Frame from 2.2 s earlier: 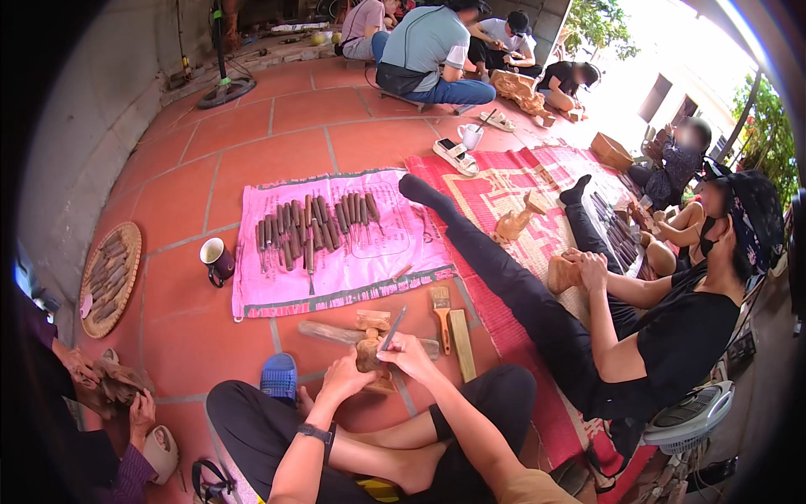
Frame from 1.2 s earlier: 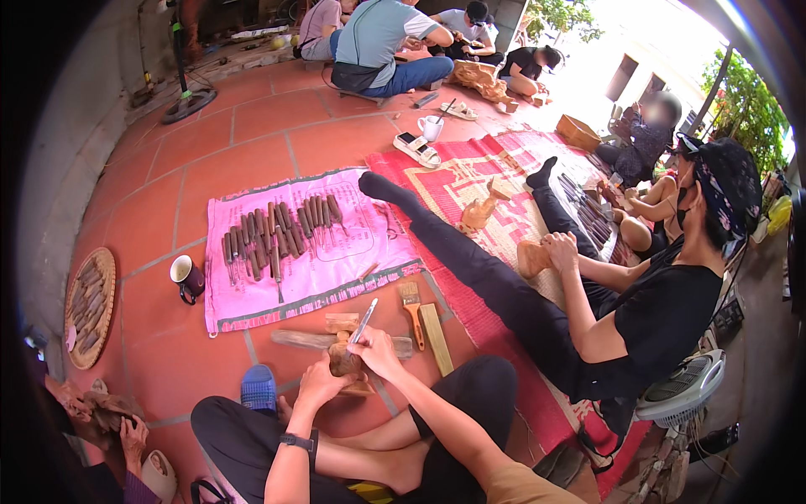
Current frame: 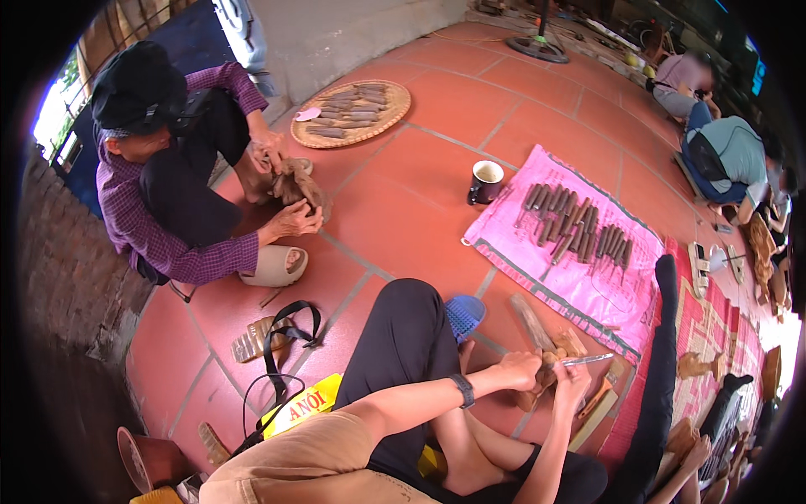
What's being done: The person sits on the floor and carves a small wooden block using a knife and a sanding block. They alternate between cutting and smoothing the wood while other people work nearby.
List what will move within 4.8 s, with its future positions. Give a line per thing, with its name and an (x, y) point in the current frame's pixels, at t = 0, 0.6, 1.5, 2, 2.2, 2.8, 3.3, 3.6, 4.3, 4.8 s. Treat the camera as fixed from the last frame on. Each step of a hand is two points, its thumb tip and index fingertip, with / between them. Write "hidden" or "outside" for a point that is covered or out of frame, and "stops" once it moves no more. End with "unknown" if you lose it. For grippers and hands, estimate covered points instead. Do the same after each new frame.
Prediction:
flat metal carving knife: (584, 359) (583, 358) (576, 353) (574, 353) (576, 349) (570, 347) (568, 347) (573, 354) (574, 358) (582, 362)

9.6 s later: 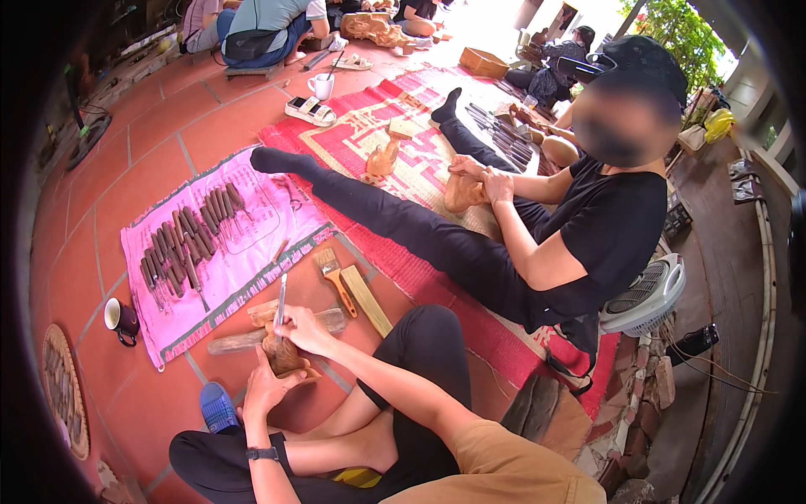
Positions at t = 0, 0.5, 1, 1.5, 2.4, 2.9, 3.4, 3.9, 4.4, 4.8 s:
flat metal carving knife: (281, 304) (286, 314) (288, 309) (285, 316) (293, 306) (308, 320) (296, 308) (297, 316) (302, 302) (327, 283)
right hand: (276, 333)/(277, 329) (282, 337)/(281, 333) (285, 334)/(284, 331) (282, 339)/(283, 335) (285, 335)/(284, 332) (294, 340)/(295, 337) (290, 336)/(288, 332) (295, 341)/(291, 340) (292, 329)/(290, 329) (310, 295)/(308, 296)

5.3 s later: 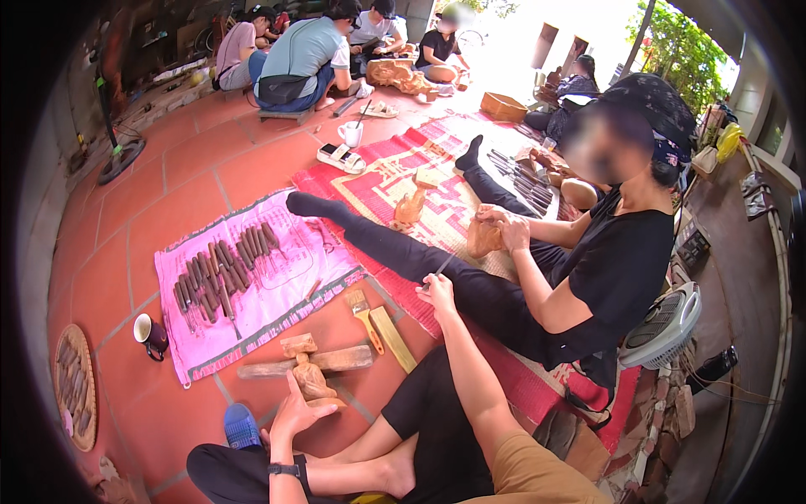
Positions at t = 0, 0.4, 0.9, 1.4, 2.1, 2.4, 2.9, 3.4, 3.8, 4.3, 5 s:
flat metal carving knife: (437, 272) (428, 269) (343, 319) (307, 360) (305, 346) (302, 356) (305, 350) (303, 347) (301, 351) (296, 362) (300, 353)
left hand: (336, 410)/(281, 372) (335, 410)/(280, 372) (334, 411)/(278, 373) (336, 411)/(282, 374) (335, 413)/(279, 375) (336, 412)/(281, 375) (334, 411)/(281, 374) (331, 406)/(293, 377) (330, 408)/(296, 388) (330, 408)/(293, 381) (330, 407)/(293, 382)
right hand: (428, 271)/(423, 278) (414, 272)/(410, 278) (324, 341)/(325, 341) (307, 388)/(306, 379) (302, 373)/(303, 368) (301, 382)/(303, 377) (298, 376)/(300, 372) stops

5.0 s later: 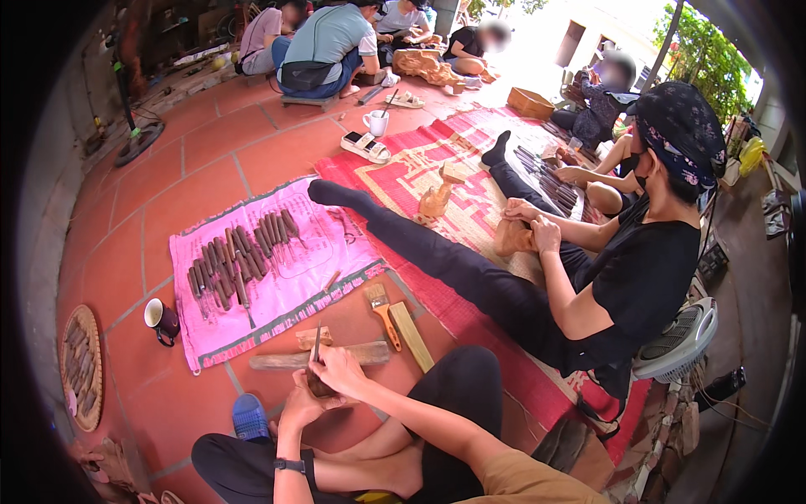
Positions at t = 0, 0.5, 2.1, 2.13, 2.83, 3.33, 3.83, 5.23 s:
flat metal carving knife: (316, 345) (311, 353) (319, 340) (317, 342) (325, 348) (333, 335) (330, 345) (346, 341)
right hand: (313, 365)/(316, 361) (311, 367)/(312, 362) (316, 365)/(317, 361) (316, 366)/(317, 362) (322, 373)/(322, 369) (323, 358)/(322, 355) (325, 368)/(325, 366) (341, 363)/(339, 362)

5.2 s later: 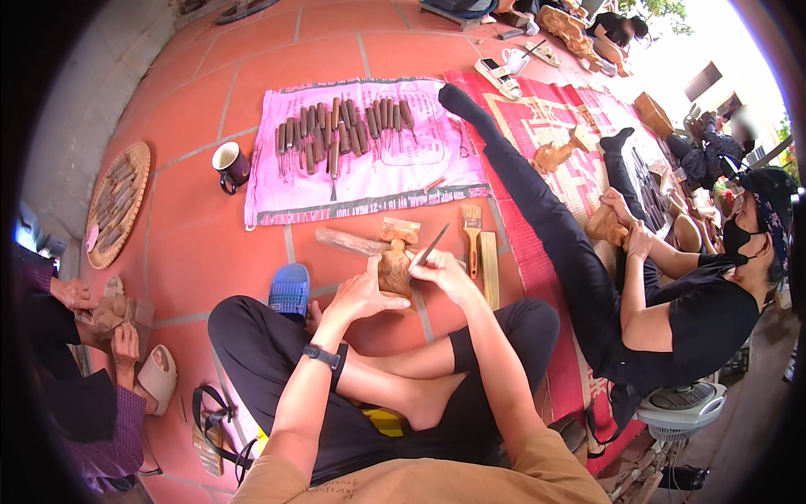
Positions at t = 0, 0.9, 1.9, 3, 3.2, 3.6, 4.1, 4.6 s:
flat metal carving knife: (431, 247) (433, 237) (411, 248) (425, 234) (412, 243) (413, 236) (408, 234) (392, 240)
right hand: (414, 267)/(414, 265) (409, 256)/(409, 254) (397, 275)/(397, 269) (403, 257)/(403, 255) (395, 268)/(394, 265) (396, 264)/(396, 258) (391, 259)/(395, 254) (383, 259)/(388, 254)

